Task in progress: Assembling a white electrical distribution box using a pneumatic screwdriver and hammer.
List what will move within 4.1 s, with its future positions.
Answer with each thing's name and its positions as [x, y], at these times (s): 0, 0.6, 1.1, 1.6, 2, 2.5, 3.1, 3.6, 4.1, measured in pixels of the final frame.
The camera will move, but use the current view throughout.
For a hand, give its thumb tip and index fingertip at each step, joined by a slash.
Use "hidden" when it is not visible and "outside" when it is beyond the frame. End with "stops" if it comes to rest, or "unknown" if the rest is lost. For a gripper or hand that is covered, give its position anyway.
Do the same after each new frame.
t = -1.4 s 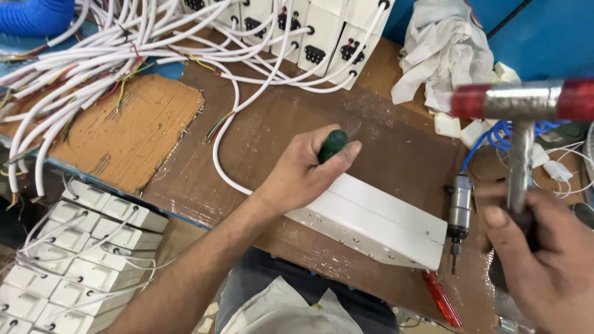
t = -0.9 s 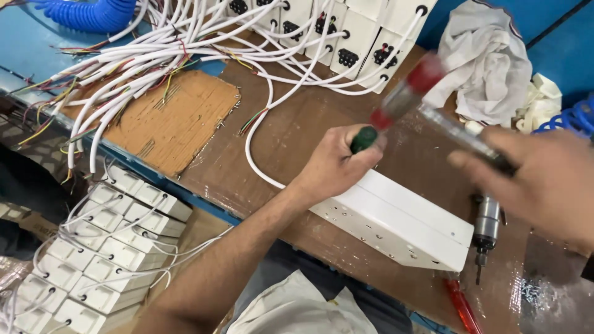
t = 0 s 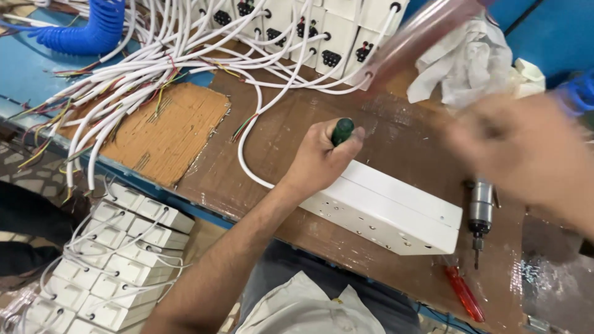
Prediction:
red-headed hammer with black grip: [450, 79] [489, 93] [473, 109] outside [518, 140] [447, 161] [455, 179] [428, 158] [428, 158]
green-handled screwdriver: [341, 135] [338, 134] [341, 126] [348, 155] [356, 165] [352, 165] [286, 134] [316, 146] [316, 146]
white distribution box with cable: [382, 209] [382, 209] [382, 209] [382, 209] [382, 209] [382, 209] [382, 209] [382, 209] [373, 197]
left hand: [359, 140]/[340, 157] [357, 140]/[342, 153] [357, 133]/[339, 151] [362, 164]/[355, 173] [366, 170]/[360, 177] [364, 169]/[358, 178] [308, 118]/[304, 138] [318, 154]/[323, 148] [314, 163]/[337, 166]
right hand: [475, 111]/[476, 118] [457, 120]/[472, 131] [445, 145]/[453, 149] [540, 162]/[543, 154] [467, 162]/[484, 166] [446, 185]/[467, 189] [462, 193]/[470, 191] [400, 211]/[420, 177] [382, 245]/[406, 196]

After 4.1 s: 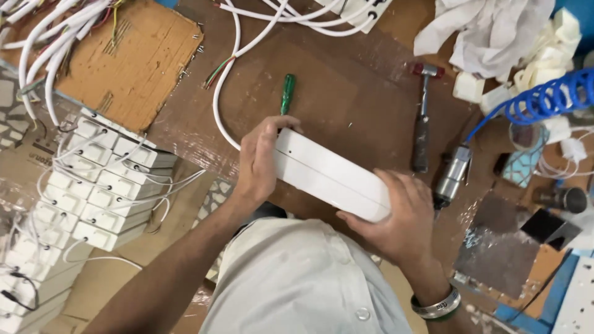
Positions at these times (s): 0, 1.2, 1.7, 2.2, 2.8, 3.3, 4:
white distribution box with cable: [331, 175] [346, 183] stops
silver pneumatic screwdriver with blue hose: [452, 178] [459, 169] [458, 209] [437, 212] [446, 209] [447, 204] [451, 208]
left hand: [267, 126]/[301, 128] [259, 93]/[281, 111] [223, 82]/[230, 82] [351, 129]/[357, 128] [328, 90]/[329, 90] [207, 87]/[207, 83] [204, 85]/[211, 75]
right hand: [339, 216]/[376, 169] [449, 175]/[466, 170] [438, 227]/[435, 214] [409, 213]/[418, 207] [428, 211]/[429, 208] [435, 205]/[430, 199] [434, 202]/[431, 198]

